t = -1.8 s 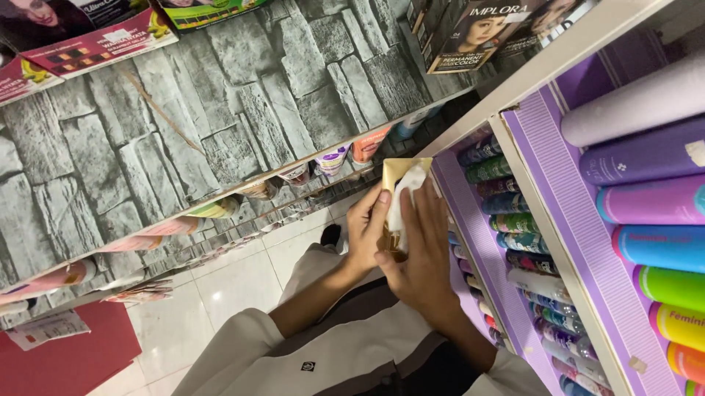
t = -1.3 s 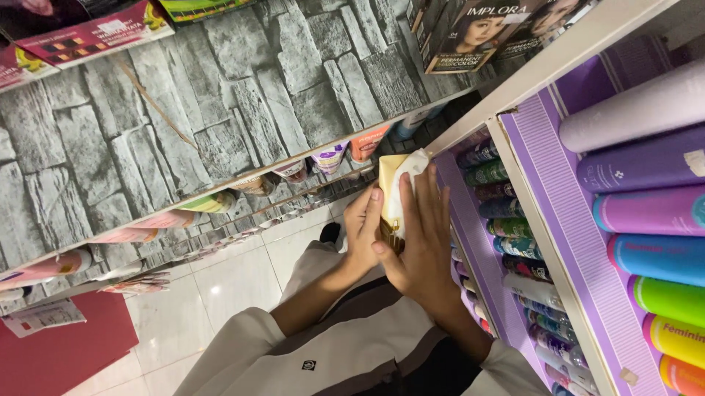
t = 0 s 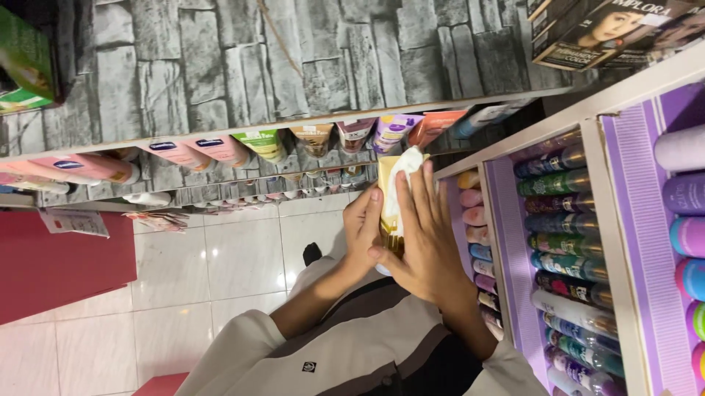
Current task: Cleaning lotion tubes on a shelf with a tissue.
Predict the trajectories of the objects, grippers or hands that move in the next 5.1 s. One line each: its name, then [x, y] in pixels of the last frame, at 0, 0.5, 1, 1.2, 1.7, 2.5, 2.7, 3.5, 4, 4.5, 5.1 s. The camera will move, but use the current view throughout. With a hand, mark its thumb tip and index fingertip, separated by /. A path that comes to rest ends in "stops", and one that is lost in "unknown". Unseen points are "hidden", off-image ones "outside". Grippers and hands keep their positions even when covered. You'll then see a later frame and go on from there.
yellow Vaseline lotion tube: [393, 200] [370, 192] [375, 199] [379, 187] [386, 186] [384, 189] [389, 188] [389, 185] [396, 186] [405, 200] [412, 200]
white tissue: [404, 176] [361, 217] [387, 177] [378, 195] [373, 207] [400, 219] [395, 225] [413, 194] [385, 212] [433, 187] [407, 197]
left hand: [374, 191]/[391, 179] [344, 179]/[369, 179] [360, 185]/[381, 178] [359, 173]/[383, 173] [355, 173]/[383, 189] [363, 169]/[383, 180] [365, 170]/[386, 182] [365, 171]/[383, 184] [373, 173]/[391, 185] [390, 188]/[405, 199] [392, 188]/[406, 201]
right hand: [366, 250]/[404, 173] [325, 296]/[364, 213] [331, 244]/[388, 181] [329, 260]/[383, 196] [330, 273]/[377, 205] [355, 285]/[401, 222] [352, 300]/[395, 230] [356, 259]/[410, 204] [345, 283]/[386, 214] [371, 240]/[430, 194] [360, 260]/[406, 202]

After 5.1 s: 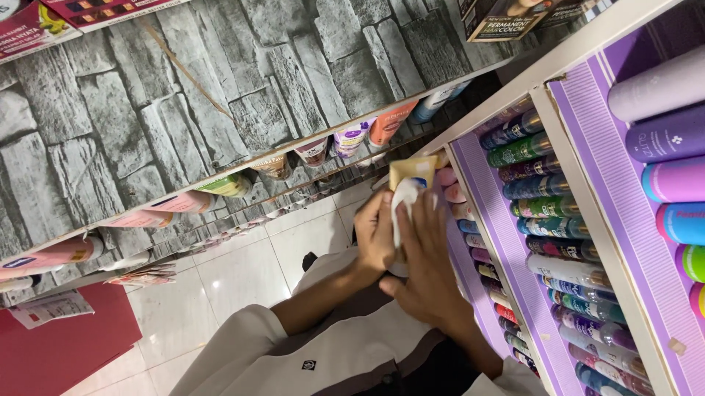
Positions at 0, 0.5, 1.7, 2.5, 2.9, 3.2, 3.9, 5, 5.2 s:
yellow Vaseline lotion tube: [408, 200] [401, 199] [402, 193] [411, 199] [407, 189] [415, 196] [406, 194] [305, 243] [283, 272]
white tissue: [403, 202] [425, 188] [409, 191] [429, 172] [415, 205] [435, 184] [410, 207] [291, 286] [269, 278]
left hand: [385, 194]/[402, 202] [382, 192]/[394, 177] [383, 181]/[399, 177] [395, 190]/[415, 184] [386, 179]/[403, 172] [394, 187]/[409, 201] [382, 181]/[399, 194] [274, 234]/[300, 237] [259, 269]/[282, 264]
right hand: [373, 279]/[403, 206] [384, 261]/[423, 192] [372, 262]/[407, 195] [390, 241]/[427, 180] [373, 276]/[415, 209] [388, 247]/[432, 192] [367, 279]/[411, 215] [264, 355]/[290, 282] [242, 349]/[271, 281]

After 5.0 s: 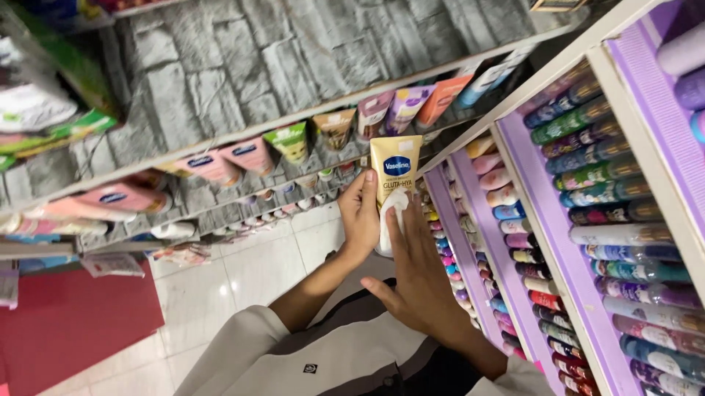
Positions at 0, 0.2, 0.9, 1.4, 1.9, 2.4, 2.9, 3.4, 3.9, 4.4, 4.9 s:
yellow Vaseline lotion tube: [394, 187] [372, 213] [354, 268] [352, 325] [254, 355] [169, 317] [158, 242] [148, 214] [145, 213] [152, 207] [152, 204]
white tissue: [392, 213] [377, 201] [384, 303] [377, 357] [283, 375] [192, 329] [175, 256] [157, 230] [157, 230] [183, 236] [181, 236]
left hand: [369, 175]/[388, 184] [351, 208]/[367, 210] [325, 274]/[349, 267] [319, 340]/[339, 330] [206, 381]/[216, 351] [102, 349]/[114, 323] [146, 281]/[123, 260] [148, 242]/[122, 225] [144, 242]/[115, 226] [159, 252]/[141, 235] [169, 254]/[147, 233]
right hand: [361, 279]/[394, 207] [344, 268]/[377, 205] [366, 366]/[388, 300] [367, 393]/[375, 333] [254, 394]/[264, 352] [165, 341]/[170, 315] [151, 263]/[163, 242] [136, 236]/[144, 218] [140, 235]/[146, 214] [191, 239]/[180, 219] [191, 245]/[172, 214]

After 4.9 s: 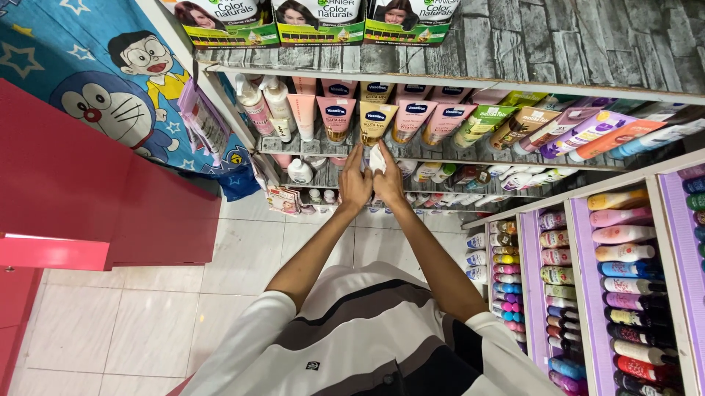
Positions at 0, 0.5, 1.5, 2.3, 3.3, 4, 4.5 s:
white tissue: [377, 160] [377, 156] [424, 109] [445, 141] [614, 264] outside outside
pink Vaseline lotion tube: [411, 119] [411, 119] [413, 116] hidden [579, 230] [647, 237] [647, 249]
left hand: [365, 169]/[358, 144] [369, 168]/[360, 141] [413, 130]/[406, 96] [436, 146]/[437, 140] [622, 201]/[620, 197] [671, 236]/[683, 242] [667, 237]/[676, 251]
right hand: [379, 171]/[381, 139] [381, 169]/[383, 135] [432, 131]/[433, 93] [447, 143]/[450, 130] [576, 261]/[632, 255] [700, 294]/outside outside

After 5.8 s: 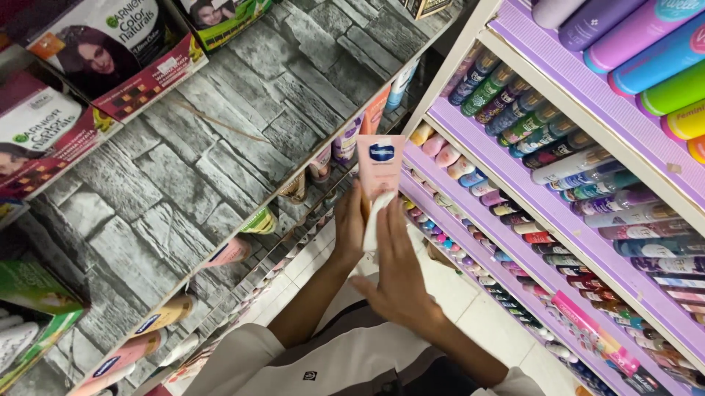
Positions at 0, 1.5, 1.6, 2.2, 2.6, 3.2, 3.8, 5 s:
white tissue: [377, 218] [396, 182] [395, 198] [443, 167] [459, 182] [495, 129] [456, 196] [457, 137]
pink Vaseline lotion tube: [380, 178] [383, 195] [394, 193] [420, 181] [440, 162] [468, 165] [435, 144] [447, 175]
left hand: [355, 189]/[368, 216] [371, 205]/[390, 206] [371, 202]/[390, 197] [404, 191]/[423, 198] [419, 170]/[436, 167] [456, 174]/[465, 157] [393, 165]/[414, 135] [436, 185]/[449, 159]
right hand: [349, 271]/[390, 209] [371, 240]/[407, 172] [372, 257]/[407, 188] [421, 225]/[448, 159] [445, 239]/[468, 174] [468, 208]/[503, 132] [446, 273]/[464, 197] [441, 217]/[460, 140]

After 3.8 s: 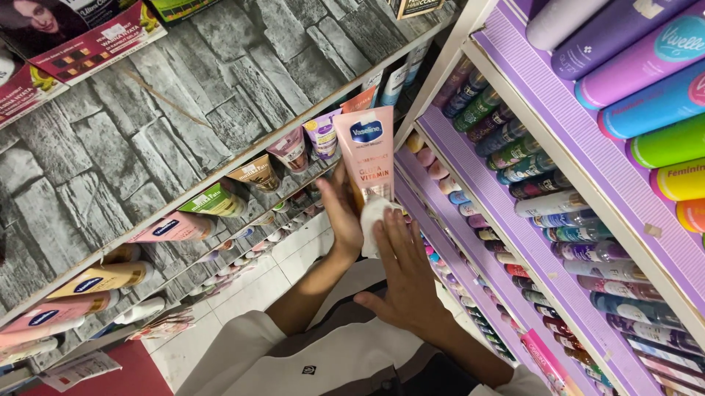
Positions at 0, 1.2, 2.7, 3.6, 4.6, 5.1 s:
white tissue: [376, 220] [375, 162] [354, 221] [376, 218] [400, 231] [387, 193]
pink Vaseline lotion tube: [369, 163] [370, 198] [352, 165] [353, 168] [383, 200] [378, 203]
left hand: [321, 179]/[352, 150] [348, 208]/[381, 180] [309, 180]/[340, 153] [329, 176]/[349, 162] [364, 186]/[368, 168] [373, 198]/[384, 177]
right hand: [352, 296]/[383, 223] [344, 241]/[382, 166] [337, 305]/[356, 231] [358, 290]/[377, 223] [379, 282]/[402, 229] [375, 264]/[397, 191]

